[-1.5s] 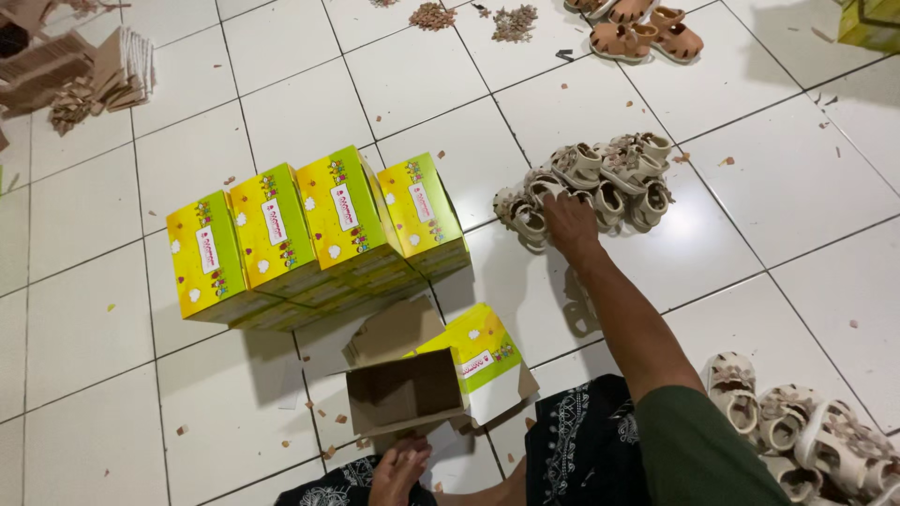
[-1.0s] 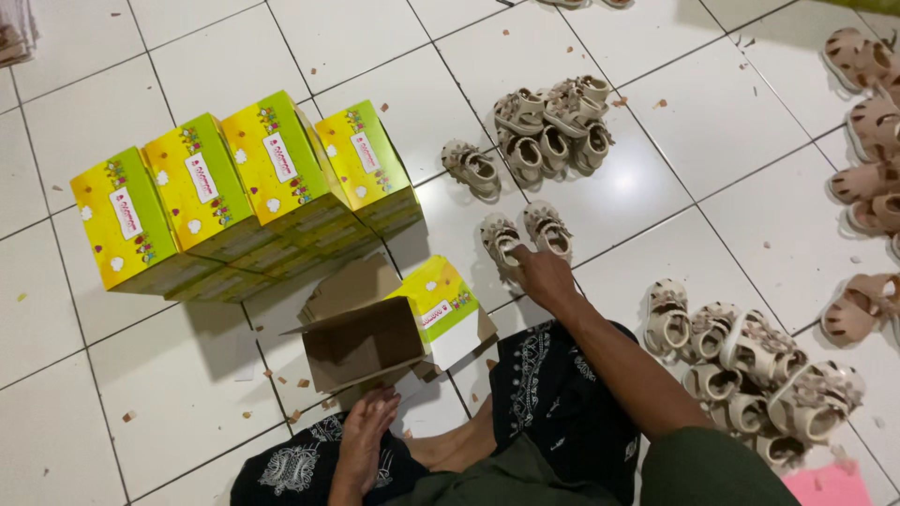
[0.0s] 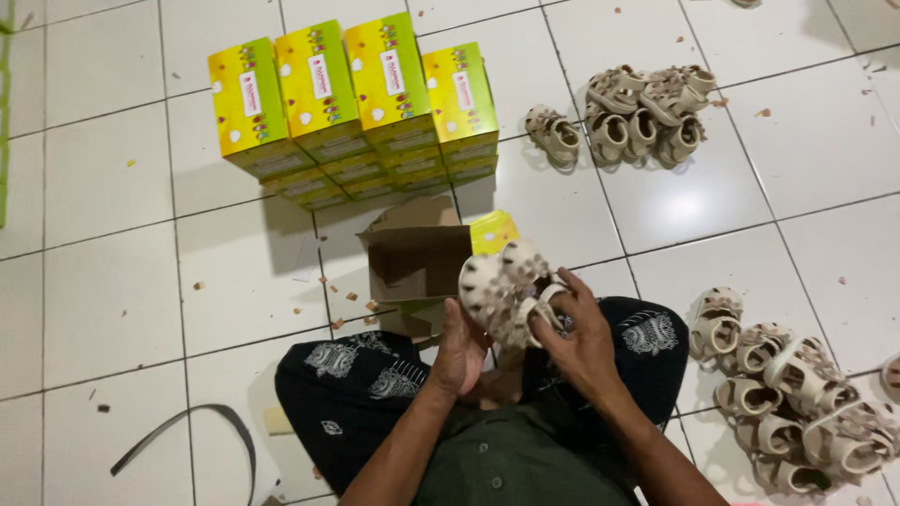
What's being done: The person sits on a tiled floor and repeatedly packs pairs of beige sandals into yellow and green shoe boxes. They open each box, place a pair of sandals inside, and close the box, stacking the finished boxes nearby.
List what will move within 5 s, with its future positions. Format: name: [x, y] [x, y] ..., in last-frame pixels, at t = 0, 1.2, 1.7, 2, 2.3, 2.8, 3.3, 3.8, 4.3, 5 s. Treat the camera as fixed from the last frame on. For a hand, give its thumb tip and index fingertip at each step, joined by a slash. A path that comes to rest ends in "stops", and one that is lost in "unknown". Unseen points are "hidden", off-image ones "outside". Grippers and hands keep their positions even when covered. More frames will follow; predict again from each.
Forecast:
yellow and green shoe box: [418, 263] [418, 263] [418, 263] [418, 263] [418, 263] [418, 263] [419, 253] [418, 250] [443, 258] [458, 281]
beige sandal: [488, 295] [352, 358] [359, 351] [351, 357] [381, 361] [345, 290] [337, 289] [321, 295] [389, 271] [389, 271]
beige sandal: [532, 281] [357, 278] [368, 271] [395, 296] stops
left hand: [449, 302]/[483, 276] [355, 331]/[366, 315] [355, 321]/[365, 301] [304, 325]/[362, 323] [347, 332]/[398, 327] [366, 321]/[390, 319] [352, 304]/[348, 309] [350, 302]/[349, 306] [361, 284]/[365, 267] [402, 266]/[399, 252]
right hand: [536, 320]/[543, 309] [373, 283]/[370, 266] [392, 277]/[391, 278] [370, 316]/[365, 298] [387, 389]/[370, 351] [362, 325]/[355, 261] [361, 305]/[340, 269] [327, 280]/[327, 263] [391, 306]/[408, 286] [439, 258]/[456, 233]

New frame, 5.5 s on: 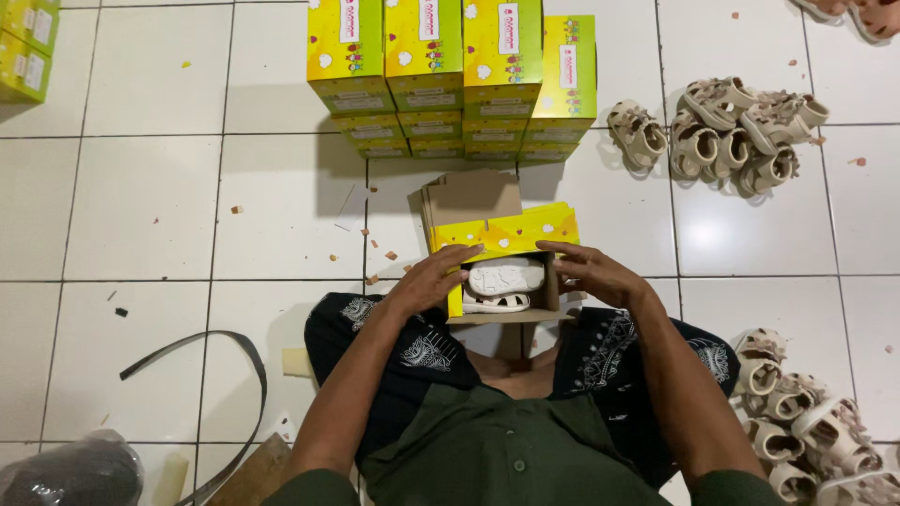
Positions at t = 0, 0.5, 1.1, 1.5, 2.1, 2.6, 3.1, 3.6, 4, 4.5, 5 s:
yellow and green shoe box: [503, 287] [505, 280] [498, 287] [492, 283] [496, 265] [495, 243] [495, 239] [497, 248] [489, 307] [584, 235] [603, 30]
left hand: [471, 273]/[482, 245] [475, 247]/[476, 242] [469, 264]/[475, 236] [461, 256]/[465, 251] [446, 227]/[469, 234] [484, 214]/[483, 204] [477, 197]/[477, 193] [474, 209]/[470, 213] [501, 286]/[482, 252] [504, 240]/[500, 222] [466, 261]/[444, 248]
right hand: [550, 264]/[539, 246] [546, 264]/[539, 245] [534, 255]/[535, 255] [517, 321]/[522, 296] [513, 244]/[519, 222] [524, 206]/[517, 205] [516, 200]/[514, 199] [541, 244]/[548, 243] [528, 286]/[535, 274] [619, 270]/[616, 245] [647, 35]/[631, 32]

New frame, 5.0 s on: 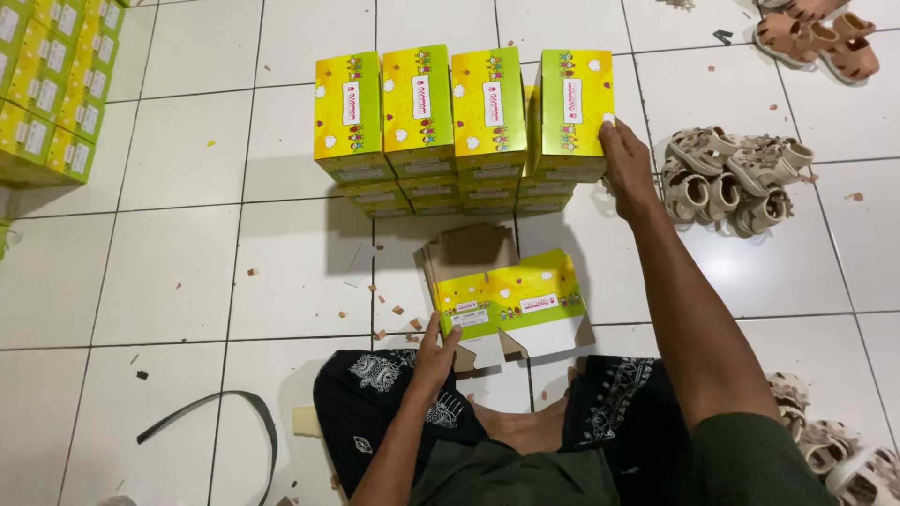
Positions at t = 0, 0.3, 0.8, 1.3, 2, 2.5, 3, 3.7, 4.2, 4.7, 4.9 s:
yellow and green shoe box: [509, 299] [509, 298] [510, 308] [562, 326] [504, 314] [530, 312] [503, 308] [519, 312] stops
left hand: [458, 330]/[439, 315] [460, 324]/[444, 310] [463, 343]/[454, 333] [501, 403]/[497, 389] [476, 410]/[454, 335] [445, 369]/[438, 359] [435, 348]/[425, 328] [487, 325]/[465, 281] [497, 324]/[471, 280] [505, 317]/[476, 275] [507, 316]/[474, 272]
right hand: [608, 121]/[596, 116] [606, 119]/[600, 113] [566, 336]/[587, 324] [567, 409]/[564, 402] [539, 359]/[545, 353] [525, 303]/[517, 285] [495, 313]/[465, 293] [533, 326]/[489, 310] [533, 315]/[497, 299] [540, 320]/[564, 272] [524, 315]/[563, 274]

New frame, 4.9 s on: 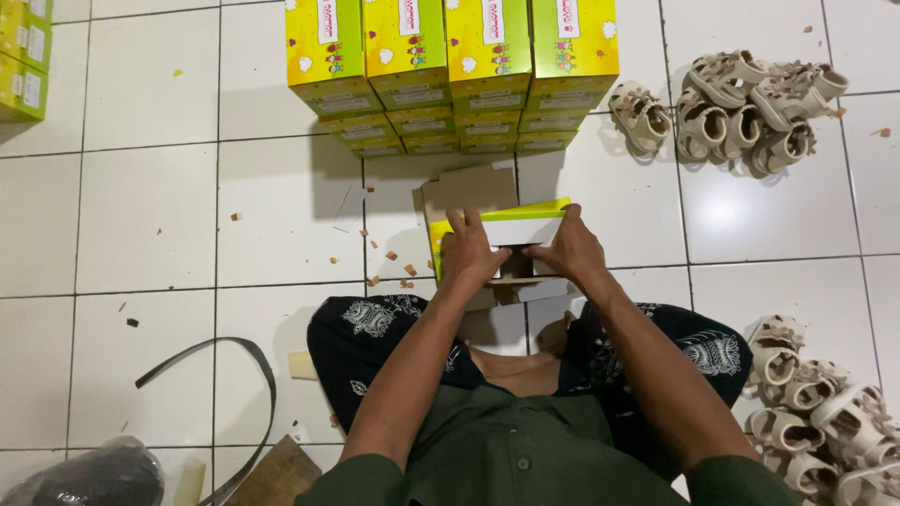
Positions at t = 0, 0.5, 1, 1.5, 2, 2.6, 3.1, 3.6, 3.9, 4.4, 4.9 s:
yellow and green shoe box: [516, 249] [517, 247] [516, 248] [517, 248] [518, 248] [495, 252] [500, 319] [469, 286] [470, 236] [464, 218] [464, 218]
beige sandal: [638, 115] [638, 115] [638, 115] [638, 115] [638, 115] [638, 115] [638, 115] [638, 115] [638, 115] [638, 115] [654, 98]
left hand: [504, 255]/[470, 210] [507, 260]/[478, 220] [494, 241]/[452, 213] [508, 263]/[473, 221] [512, 266]/[461, 220] [466, 280]/[482, 255] [464, 366]/[486, 331] [464, 348]/[477, 317] [460, 322]/[477, 312] [481, 296]/[495, 290] [497, 273]/[503, 271]
right hand: [523, 254]/[564, 211] [528, 267]/[574, 203] [535, 273]/[570, 225] [533, 263]/[565, 231] [545, 257]/[568, 236] [592, 326]/[553, 299] [576, 394]/[493, 359] [503, 423]/[487, 369] [513, 304]/[509, 295] [651, 249]/[653, 237] [695, 135]/[715, 97]

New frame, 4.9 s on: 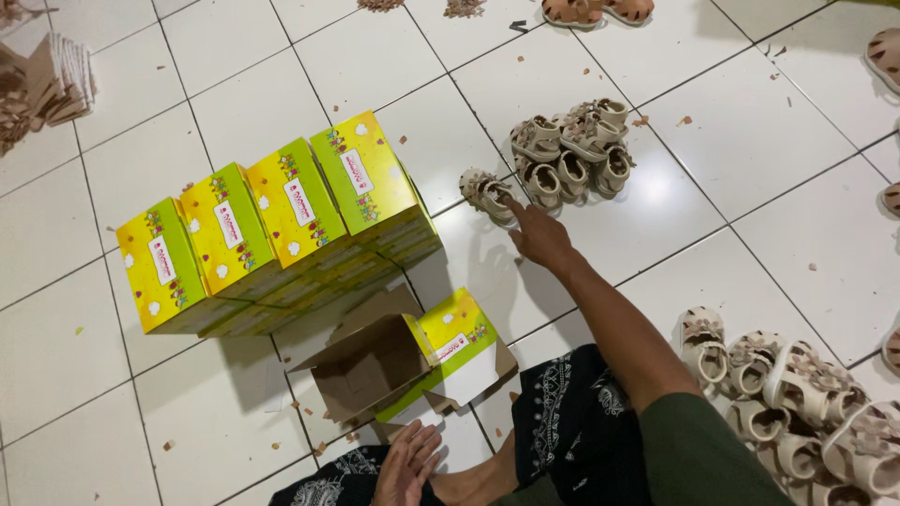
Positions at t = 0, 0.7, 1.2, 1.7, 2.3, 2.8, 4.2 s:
beige sandal: [488, 195] [514, 232] [514, 232] [514, 232] [514, 304] [458, 456] [341, 430]
beige sandal: [536, 139] [537, 133] [522, 126] [478, 255] [481, 314] [400, 499] outside
left hand: [400, 440]/[416, 423] [404, 419]/[419, 409] [409, 401]/[422, 395] [402, 443]/[419, 426] [444, 487]/[452, 448] outside outside/[321, 472]
right hand: [513, 235]/[511, 199] [533, 179]/[540, 158] [520, 140]/[527, 140] [492, 271]/[505, 265] [506, 352]/[516, 346] outside/[441, 491] [337, 487]/[322, 449]

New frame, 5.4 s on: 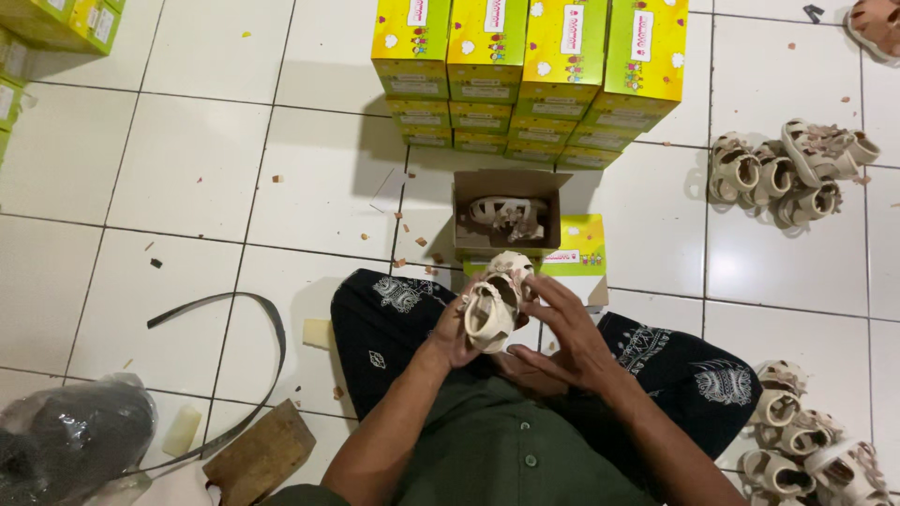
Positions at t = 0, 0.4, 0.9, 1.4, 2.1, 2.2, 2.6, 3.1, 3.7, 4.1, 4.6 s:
yellow and green shoe box: [508, 214] [508, 214] [510, 214] [514, 209] [506, 212] [507, 212] [524, 237] [518, 277] [513, 280] [511, 288] [507, 296]
beige sandal: [496, 301] [534, 312] [517, 216] [476, 219] [523, 266] stops
left hand: [475, 276]/[511, 283] [516, 312]/[553, 321] [487, 258]/[466, 257] [479, 238]/[448, 239] [476, 241]/[445, 243] [472, 243]/[442, 246] [485, 245]/[483, 232] [506, 264]/[508, 246] [483, 259]/[492, 227] [484, 268]/[505, 243] [482, 259]/[488, 255]
right hand: [517, 350]/[522, 302] [547, 345]/[555, 295] [534, 250]/[542, 193] [497, 239]/[486, 196] [503, 182]/[506, 172] [514, 185]/[515, 143] [548, 262]/[562, 246] [555, 258]/[570, 238] [566, 252]/[552, 238] [551, 268]/[550, 249] [547, 260]/[546, 253]

